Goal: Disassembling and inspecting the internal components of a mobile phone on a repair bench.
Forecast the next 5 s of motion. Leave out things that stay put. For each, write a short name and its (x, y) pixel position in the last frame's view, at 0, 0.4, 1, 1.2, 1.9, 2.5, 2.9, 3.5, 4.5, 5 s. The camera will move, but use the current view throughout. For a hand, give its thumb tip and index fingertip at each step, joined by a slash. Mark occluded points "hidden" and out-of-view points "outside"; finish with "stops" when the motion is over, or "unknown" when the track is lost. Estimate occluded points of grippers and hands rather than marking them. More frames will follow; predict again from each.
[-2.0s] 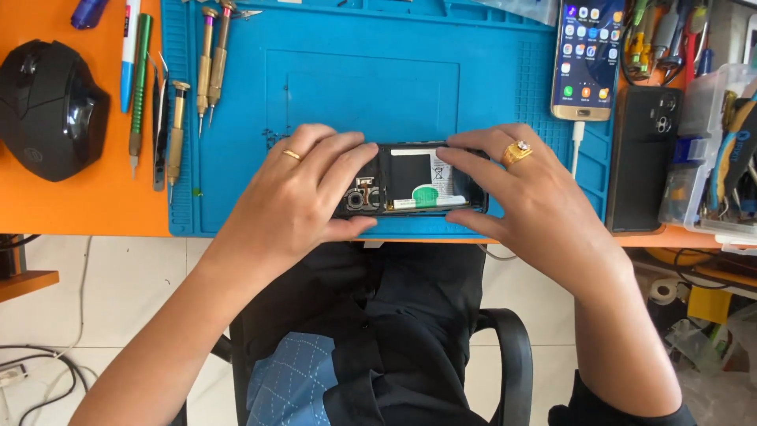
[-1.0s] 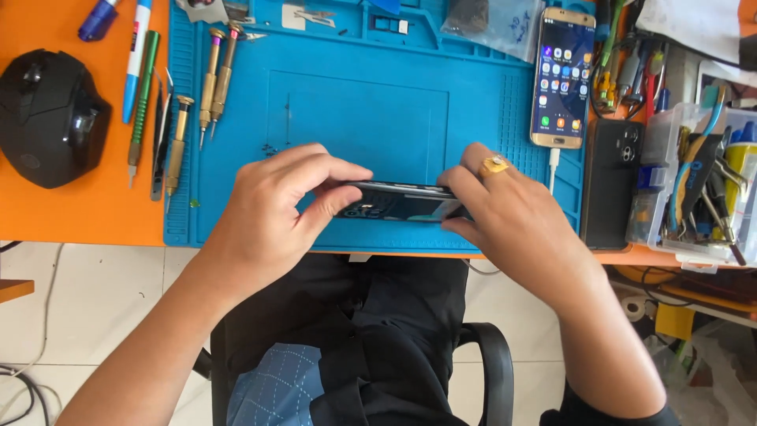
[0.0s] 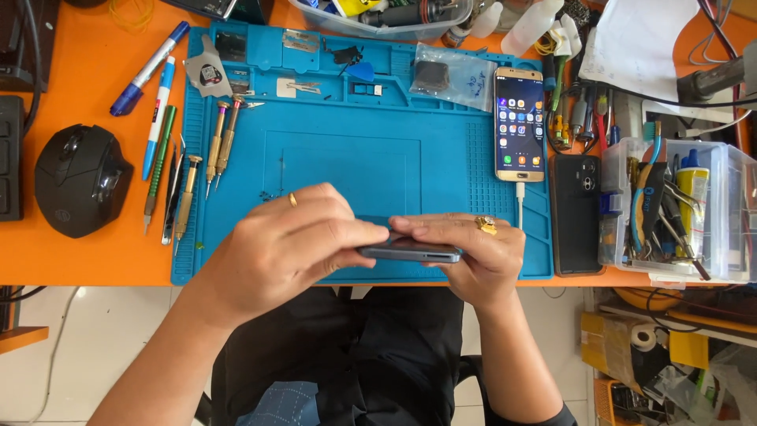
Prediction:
dark smartphone with back cover removed: (408, 247) (416, 213) (397, 236) (394, 240) (403, 243) (409, 205) (393, 204) (385, 214) (390, 205) (386, 207)
left hand: (373, 258)/(381, 233) (378, 214)/(391, 197) (385, 272)/(399, 244) (380, 279)/(386, 249) (383, 267)/(379, 234) (397, 207)/(411, 180) (372, 198)/(376, 191) (411, 228)/(404, 215) (408, 216)/(407, 209) (425, 224)/(413, 217)
right hand: (419, 246)/(414, 231) (441, 229)/(442, 207) (418, 235)/(419, 233) (417, 235)/(413, 238) (442, 256)/(422, 254) (479, 214)/(457, 196) (446, 220)/(428, 188) (438, 238)/(422, 225) (432, 224)/(424, 211) (432, 235)/(424, 215)

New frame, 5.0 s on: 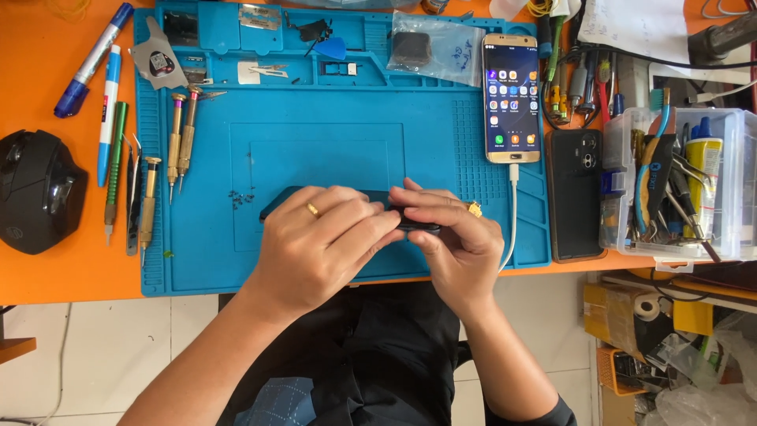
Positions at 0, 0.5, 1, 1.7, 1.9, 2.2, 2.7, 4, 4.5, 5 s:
dark smartphone with back cover removed: (361, 208) (344, 219) (349, 207) (353, 208) (351, 204) (348, 210) (331, 223) (341, 256) (354, 230) (362, 222)
left hand: (404, 225)/(391, 218) (391, 236)/(392, 227) (396, 221)/(398, 221) (341, 222)/(344, 203) (335, 214)/(339, 207) (321, 222)/(324, 208) (316, 239)/(311, 209) (286, 280)/(310, 251) (344, 248)/(343, 229) (343, 239)/(344, 233)
right hand: (413, 237)/(405, 213) (419, 245)/(399, 228) (413, 230)/(410, 224) (390, 220)/(397, 210) (391, 211)/(399, 211) (392, 218)/(400, 217) (411, 215)/(410, 206) (374, 254)/(363, 231) (370, 237)/(373, 220) (383, 231)/(392, 225)

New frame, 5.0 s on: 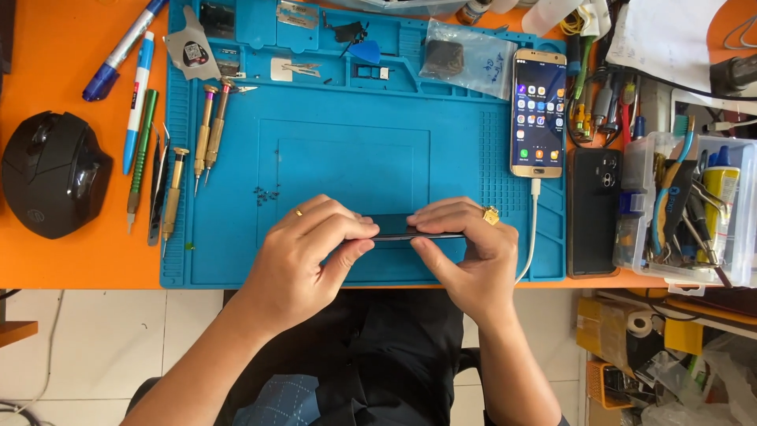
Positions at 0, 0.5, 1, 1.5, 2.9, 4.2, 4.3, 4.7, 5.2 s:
dark smartphone with back cover removed: (390, 227) (397, 229) (412, 217) (393, 231) (388, 237) (419, 265) (421, 277) (399, 270) (415, 193)
left hand: (372, 242)/(372, 237) (376, 241)/(381, 234) (372, 235)/(372, 226) (373, 262)/(359, 217) (349, 260)/(353, 242) (395, 280)/(404, 258) (404, 297)/(409, 263) (381, 328)/(391, 293) (386, 208)/(410, 158)
right hand: (410, 237)/(419, 232) (451, 238)/(441, 228) (441, 244)/(471, 176) (421, 233)/(409, 219) (434, 259)/(437, 233) (416, 264)/(424, 254) (423, 278)/(429, 273) (430, 323)/(413, 283) (414, 206)/(419, 191)

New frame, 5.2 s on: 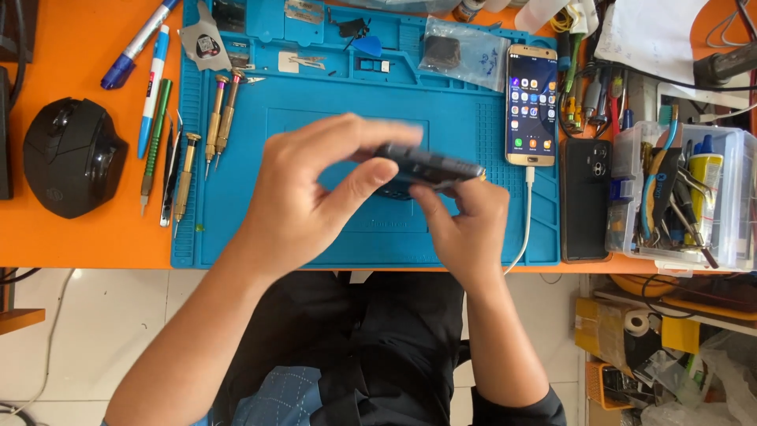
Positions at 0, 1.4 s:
dark smartphone with back cover removed: (416, 172) (447, 150)
left hand: (391, 174)/(412, 132) (369, 194)/(373, 139)
right hand: (415, 189)/(419, 175) (430, 192)/(461, 123)

